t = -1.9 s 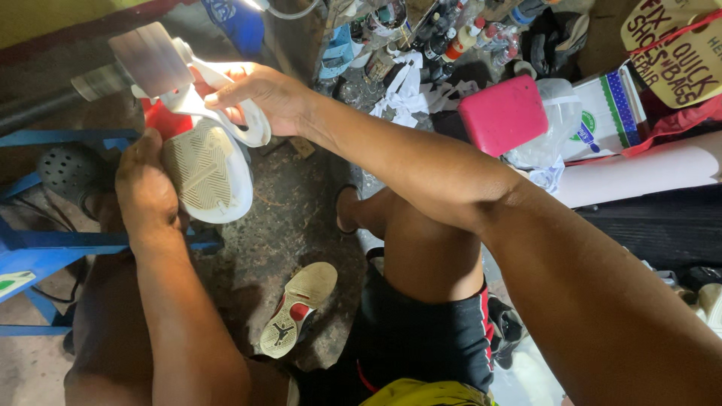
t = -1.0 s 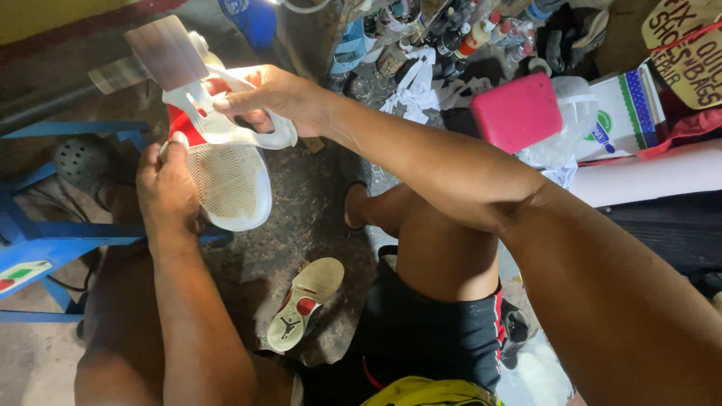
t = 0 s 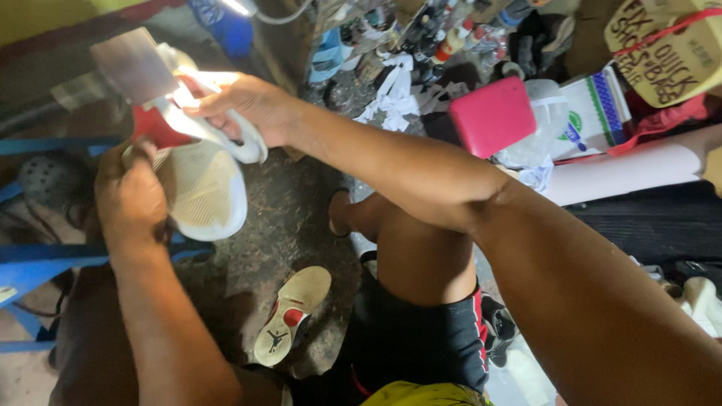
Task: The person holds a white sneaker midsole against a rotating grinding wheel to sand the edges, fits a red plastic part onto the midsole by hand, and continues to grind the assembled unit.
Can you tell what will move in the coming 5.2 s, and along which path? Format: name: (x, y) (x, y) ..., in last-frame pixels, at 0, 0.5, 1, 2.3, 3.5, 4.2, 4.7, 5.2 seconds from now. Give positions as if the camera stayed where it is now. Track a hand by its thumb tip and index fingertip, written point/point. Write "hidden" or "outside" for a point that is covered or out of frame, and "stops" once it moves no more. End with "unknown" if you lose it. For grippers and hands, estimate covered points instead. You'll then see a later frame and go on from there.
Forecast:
left hand: (138, 144)/(147, 143) (151, 143)/(153, 149) (157, 141)/(153, 141) (138, 144)/(139, 147) (162, 136)/(160, 134) (159, 138)/(156, 140) (157, 131)/(168, 134) (153, 142)/(154, 143)
right hand: (195, 111)/(176, 87) (199, 111)/(187, 97) (208, 117)/(194, 103) (200, 97)/(189, 97) (213, 79)/(206, 71) (204, 104)/(205, 105) (194, 100)/(196, 102) (196, 105)/(192, 107)

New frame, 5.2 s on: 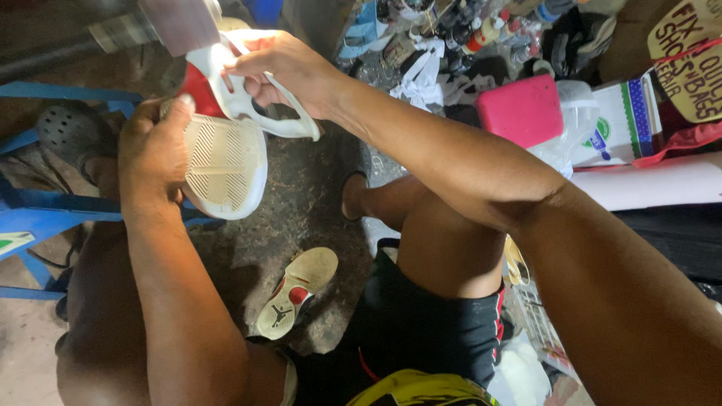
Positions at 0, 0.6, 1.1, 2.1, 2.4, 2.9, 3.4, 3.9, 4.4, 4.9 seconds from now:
white sneaker sole with red insert and loose white rim: (226, 115) (236, 117) (236, 109) (237, 112) (240, 112) (235, 107) (239, 99) (241, 100) (244, 94) (233, 94)
left hand: (184, 104)/(182, 106) (198, 96)/(196, 105) (194, 85)/(197, 99) (190, 93)/(195, 99) (195, 95)/(198, 103) (185, 88)/(189, 92) (206, 92)/(198, 98) (205, 92)/(212, 92) (202, 91)/(208, 102) (191, 89)/(215, 90)
right hand: (232, 69)/(227, 71) (270, 59)/(254, 63) (260, 45)/(245, 37) (256, 60)/(239, 57) (245, 58)/(230, 54) (246, 91)/(238, 83) (253, 53)/(251, 52) (253, 96)/(243, 83) (250, 75)/(244, 62) (232, 67)/(223, 39)

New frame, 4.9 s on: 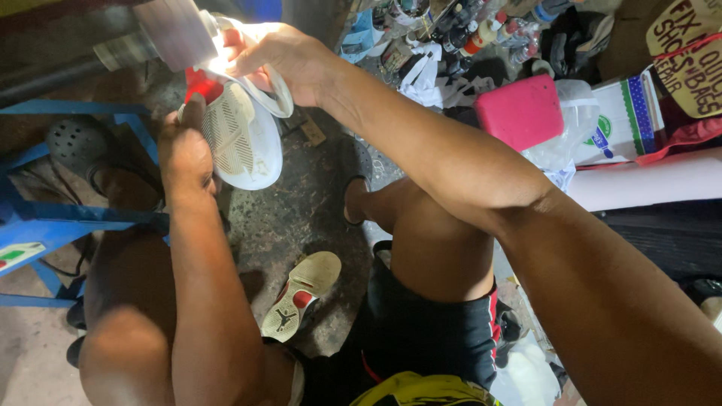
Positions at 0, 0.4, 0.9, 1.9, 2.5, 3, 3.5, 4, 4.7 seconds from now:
white sneaker sole with red insert and loose white rim: (235, 97) (234, 99) (237, 100) (234, 105) (232, 94) (244, 100) (249, 93) stops
left hand: (194, 93)/(217, 93) (192, 90)/(202, 94) (196, 98)/(207, 100) (196, 103)/(198, 107) (185, 95)/(195, 91) (207, 96)/(213, 99) (218, 93)/(214, 92) (233, 93)/(233, 88) (218, 85)/(231, 85)
right hand: (233, 71)/(223, 43) (239, 73)/(227, 44) (238, 85)/(232, 60) (241, 87)/(235, 72) (242, 70)/(220, 40) (259, 96)/(240, 73) (253, 84)/(250, 68) (244, 64)/(244, 62) (248, 58)/(237, 35)

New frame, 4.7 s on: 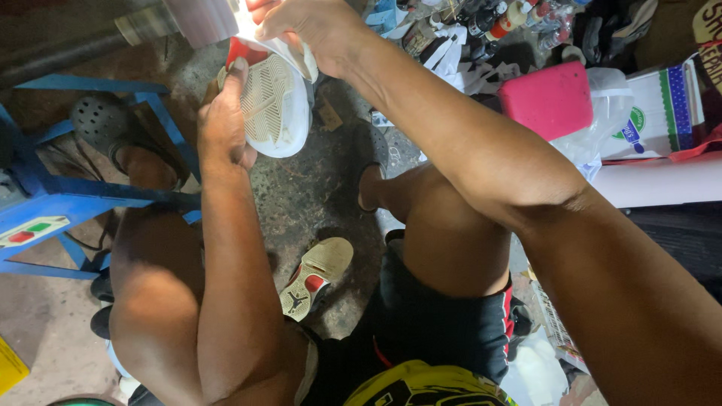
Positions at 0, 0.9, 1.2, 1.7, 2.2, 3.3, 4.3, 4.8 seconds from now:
left hand: (234, 63)/(247, 64) (237, 64)/(245, 61) (236, 66)/(250, 61) (233, 78)/(241, 76) (225, 78)/(235, 84) (239, 83)/(239, 74) (240, 84)/(221, 78) (237, 82)/(225, 77)
right hand: (265, 35)/(254, 10) (272, 35)/(270, 23) (263, 39)/(259, 35) (254, 39)/(253, 21) (253, 40)/(249, 22) (268, 62)/(241, 20) (265, 61)/(237, 25) (277, 76)/(245, 27)

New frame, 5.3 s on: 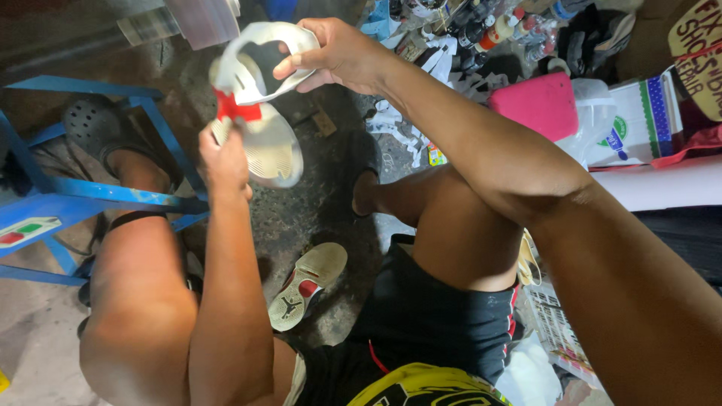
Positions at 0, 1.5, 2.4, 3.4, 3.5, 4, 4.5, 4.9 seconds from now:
white sneaker sole with red insert and loose white rim: (255, 104) (290, 104) (270, 98) (271, 115) (271, 116) (273, 102) (255, 117) (268, 101)
left hand: (235, 121)/(224, 116) (227, 68)/(251, 72) (205, 67)/(226, 67) (210, 74)/(223, 90) (208, 76)/(221, 94) (208, 66)/(227, 86) (196, 78)/(213, 78) (195, 76)/(212, 69)
right hand: (288, 61)/(284, 52) (275, 45)/(276, 63) (257, 54)/(240, 51) (256, 45)/(245, 49) (249, 46)/(236, 47) (263, 35)/(260, 44) (269, 79)/(272, 88) (258, 65)/(252, 68)

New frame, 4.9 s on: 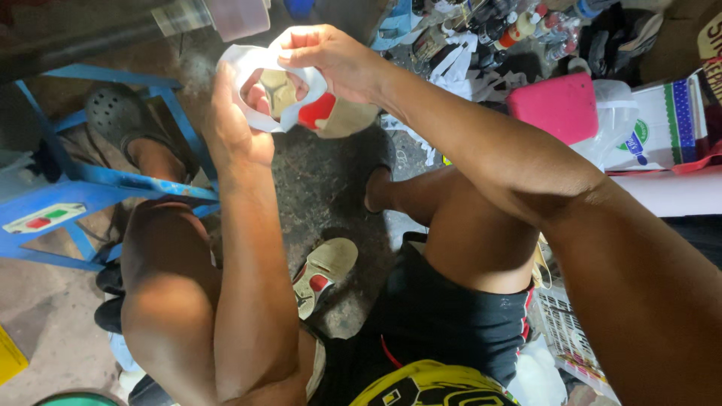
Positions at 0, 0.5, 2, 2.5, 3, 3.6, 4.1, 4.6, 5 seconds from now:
white sneaker sole with red insert and loose white rim: (289, 95) (289, 106) (291, 104) (297, 91) (314, 105) (311, 86) (307, 106) (300, 100) (296, 104)
left hand: (218, 68)/(234, 62) (231, 72)/(239, 50) (244, 65)/(238, 42) (249, 59)/(245, 39) (255, 60)/(251, 33) (257, 52)/(255, 26) (252, 66)/(240, 32) (246, 51)/(249, 36) (242, 53)/(250, 22)
right hand: (282, 59)/(275, 62) (287, 47)/(279, 52) (306, 36)/(295, 40) (314, 31)/(315, 40) (313, 30)/(305, 34) (330, 16)/(323, 32) (310, 36)/(305, 48) (307, 32)/(304, 51) (304, 32)/(305, 47)

